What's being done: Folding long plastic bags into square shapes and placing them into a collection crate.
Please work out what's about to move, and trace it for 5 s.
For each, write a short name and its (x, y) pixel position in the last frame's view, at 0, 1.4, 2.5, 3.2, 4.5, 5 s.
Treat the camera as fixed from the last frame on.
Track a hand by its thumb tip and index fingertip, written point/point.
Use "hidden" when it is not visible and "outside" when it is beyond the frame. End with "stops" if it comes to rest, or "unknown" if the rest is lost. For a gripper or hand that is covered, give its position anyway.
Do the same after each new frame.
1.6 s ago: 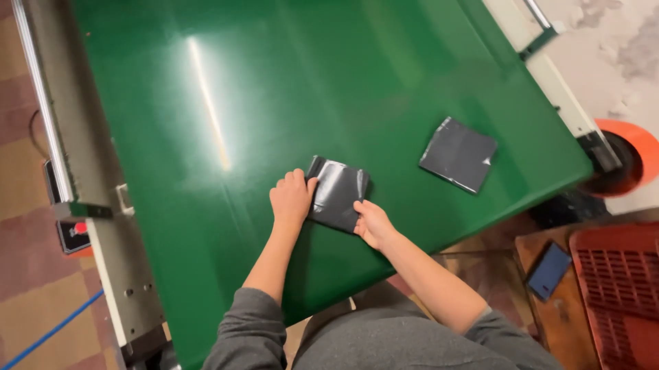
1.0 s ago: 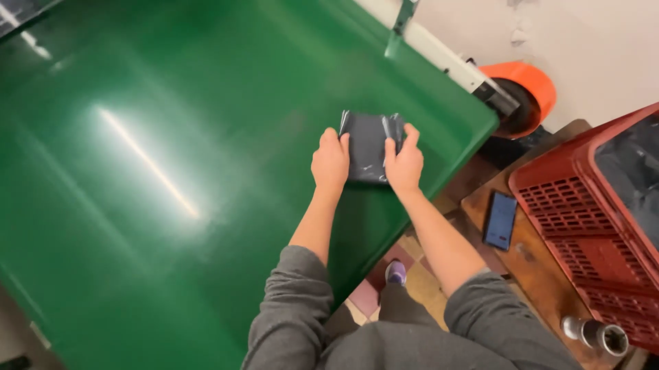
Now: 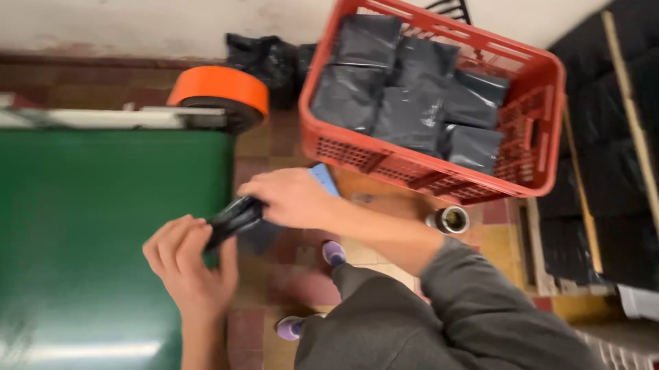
black plastic bag: (239, 221) (436, 119) hidden hidden hidden hidden
black plastic bag: hidden (92, 198) (99, 320) (124, 302) (125, 313) (164, 282)
left hand: (228, 230)/(206, 226) (278, 261)/(266, 251) outside (36, 363)/outside outside (112, 312)/(128, 311)
right hand: (267, 208)/(244, 194) (483, 171)/(466, 144) (184, 263)/(172, 258) (45, 269)/(44, 262) (130, 290)/(117, 297) (176, 314)/(159, 322)

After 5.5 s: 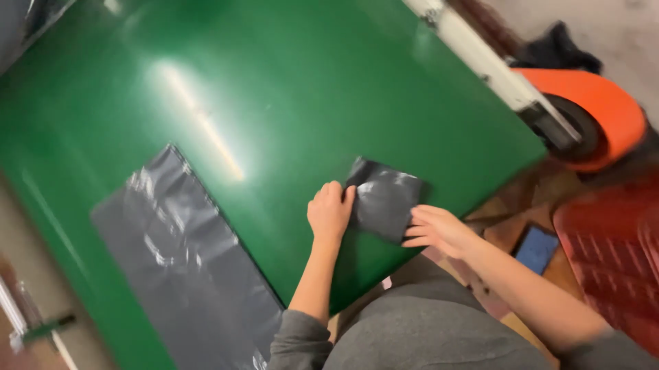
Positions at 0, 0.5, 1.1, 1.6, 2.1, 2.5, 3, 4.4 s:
black plastic bag: (384, 200) (435, 135) stops
black plastic bag: (185, 262) (240, 252) (244, 233) (238, 196) (235, 195) (233, 180) (240, 192) (278, 194)
left hand: (352, 188)/(338, 196) (342, 349)/(300, 323) outside/(265, 361) (134, 206)/(132, 201) (127, 179)/(117, 179) (157, 187)/(190, 177) (155, 214)/(181, 203) (251, 190)/(236, 198)
right hand: (416, 210)/(407, 214) (358, 320)/(326, 319) (332, 331)/(316, 320) (234, 148)/(235, 141) (207, 136)/(198, 113) (204, 128)/(196, 119) (263, 188)/(254, 185) (296, 201)/(299, 208)

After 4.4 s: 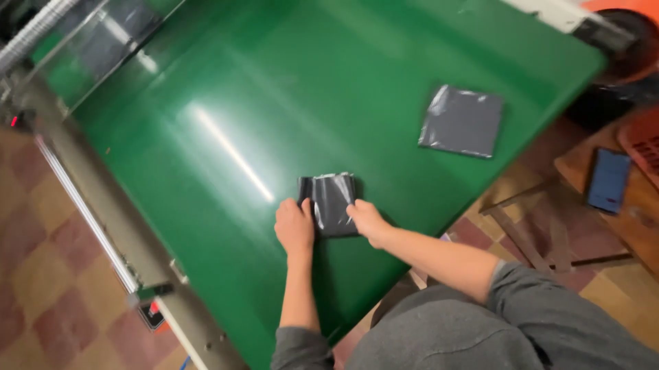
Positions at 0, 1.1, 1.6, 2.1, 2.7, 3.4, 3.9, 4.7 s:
black plastic bag: (462, 121) (459, 125) (459, 151) outside hidden hidden hidden hidden
black plastic bag: (329, 205) (474, 118) (483, 146) outside outside hidden hidden hidden
black plastic bag: hidden hidden hidden hidden hidden (447, 104) (433, 126) (411, 139)
left hand: (308, 200)/(294, 209) (454, 104)/(439, 112) (466, 135)/(457, 126) outside outside (486, 229)/(475, 205) (485, 232)/(477, 227) (337, 126)/(332, 130)
right hand: (348, 207)/(352, 214) (496, 110)/(511, 127) (501, 144)/(543, 95) outside outside outside (564, 186)/(540, 171) (400, 70)/(399, 63)

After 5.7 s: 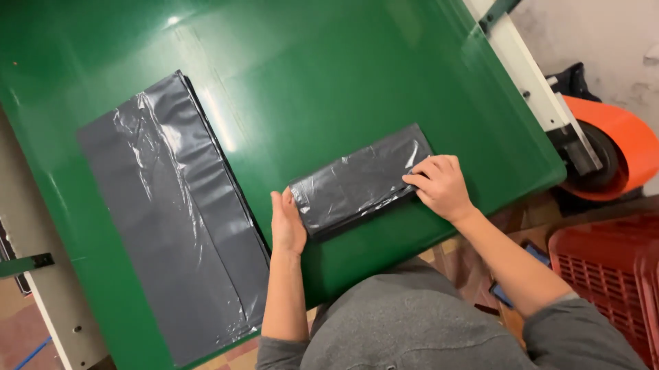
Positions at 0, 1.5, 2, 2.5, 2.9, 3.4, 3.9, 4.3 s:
black plastic bag: (360, 180) (409, 189) (448, 147) stops
black plastic bag: (175, 221) (175, 221) (223, 208) (203, 246) (225, 205) (256, 157) (243, 152) (255, 178)
left hand: (272, 191)/(299, 176) (375, 196)/(356, 185) (311, 319)/(269, 298) (273, 329)/(268, 325) (194, 336)/(189, 330) (154, 141)/(145, 141) (221, 149)/(211, 139) (159, 199)/(192, 185)
right hand: (418, 187)/(408, 179) (444, 212)/(447, 207) (322, 294)/(302, 266) (291, 303)/(265, 290) (335, 240)/(336, 231) (248, 86)/(255, 70) (235, 93)/(231, 83) (289, 183)/(279, 181)

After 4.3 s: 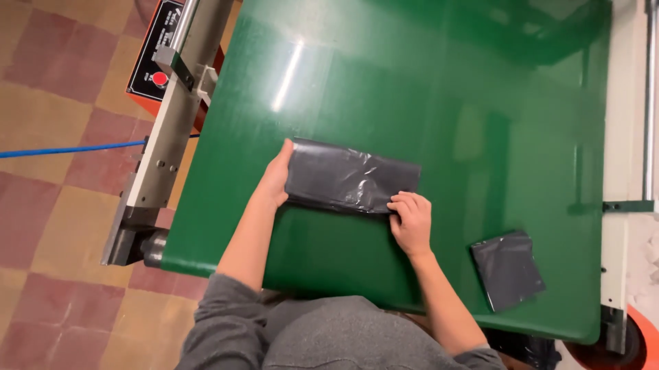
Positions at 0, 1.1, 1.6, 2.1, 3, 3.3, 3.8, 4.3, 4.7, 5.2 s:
black plastic bag: (508, 269) (508, 269) (508, 269) (470, 259) (481, 341) outside outside hidden hidden hidden
black plastic bag: (352, 179) (363, 220) (478, 279) (560, 313) outside outside outside outside stops
black plastic bag: hidden hidden hidden hidden hidden hidden hidden (546, 143) (546, 143) (517, 259)
left hand: (286, 141)/(311, 148) (344, 193)/(327, 191) (420, 236)/(417, 225) (497, 249)/(484, 235) outside outside outside (390, 362)/(374, 359) outside/(399, 369) (421, 363)/(444, 363)
right hand: (394, 212)/(393, 206) (369, 230)/(363, 220) (434, 264)/(442, 254) (507, 286)/(536, 293) outside outside outside outside (491, 361)/(512, 363) (515, 359)/outside

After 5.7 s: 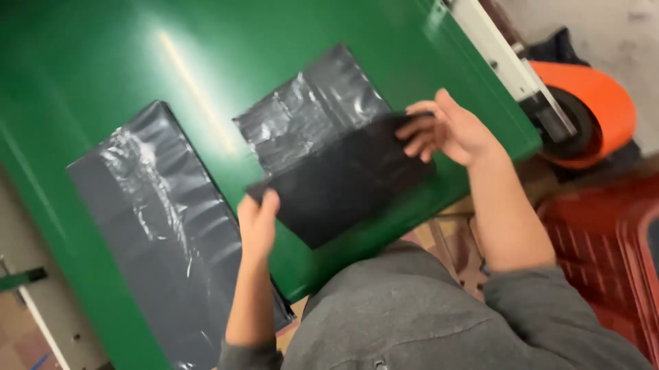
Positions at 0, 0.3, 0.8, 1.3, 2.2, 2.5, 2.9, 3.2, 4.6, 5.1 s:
black plastic bag: (335, 154) (332, 137) (321, 121) (329, 146) (364, 155) (377, 164) (381, 167) stops
black plastic bag: (170, 236) (170, 236) (170, 236) (170, 236) (170, 236) (170, 236) (207, 213) (231, 217) (245, 192) (229, 209)
left hand: (274, 194)/(278, 190) (257, 121)/(251, 124) (321, 135)/(308, 121) (252, 162)/(286, 152) (329, 147)/(334, 156) (346, 159)/(332, 159) (302, 314)/(260, 291) (241, 348)/(220, 335) (173, 198)/(162, 195) (124, 250)/(157, 233)
right hand: (442, 89)/(414, 115) (350, 65)/(363, 76) (330, 77)/(327, 63) (391, 146)/(382, 142) (387, 165)/(378, 162) (410, 169)/(408, 165) (311, 296)/(279, 285) (302, 305)/(279, 303) (227, 145)/(218, 130) (242, 239)/(231, 241)

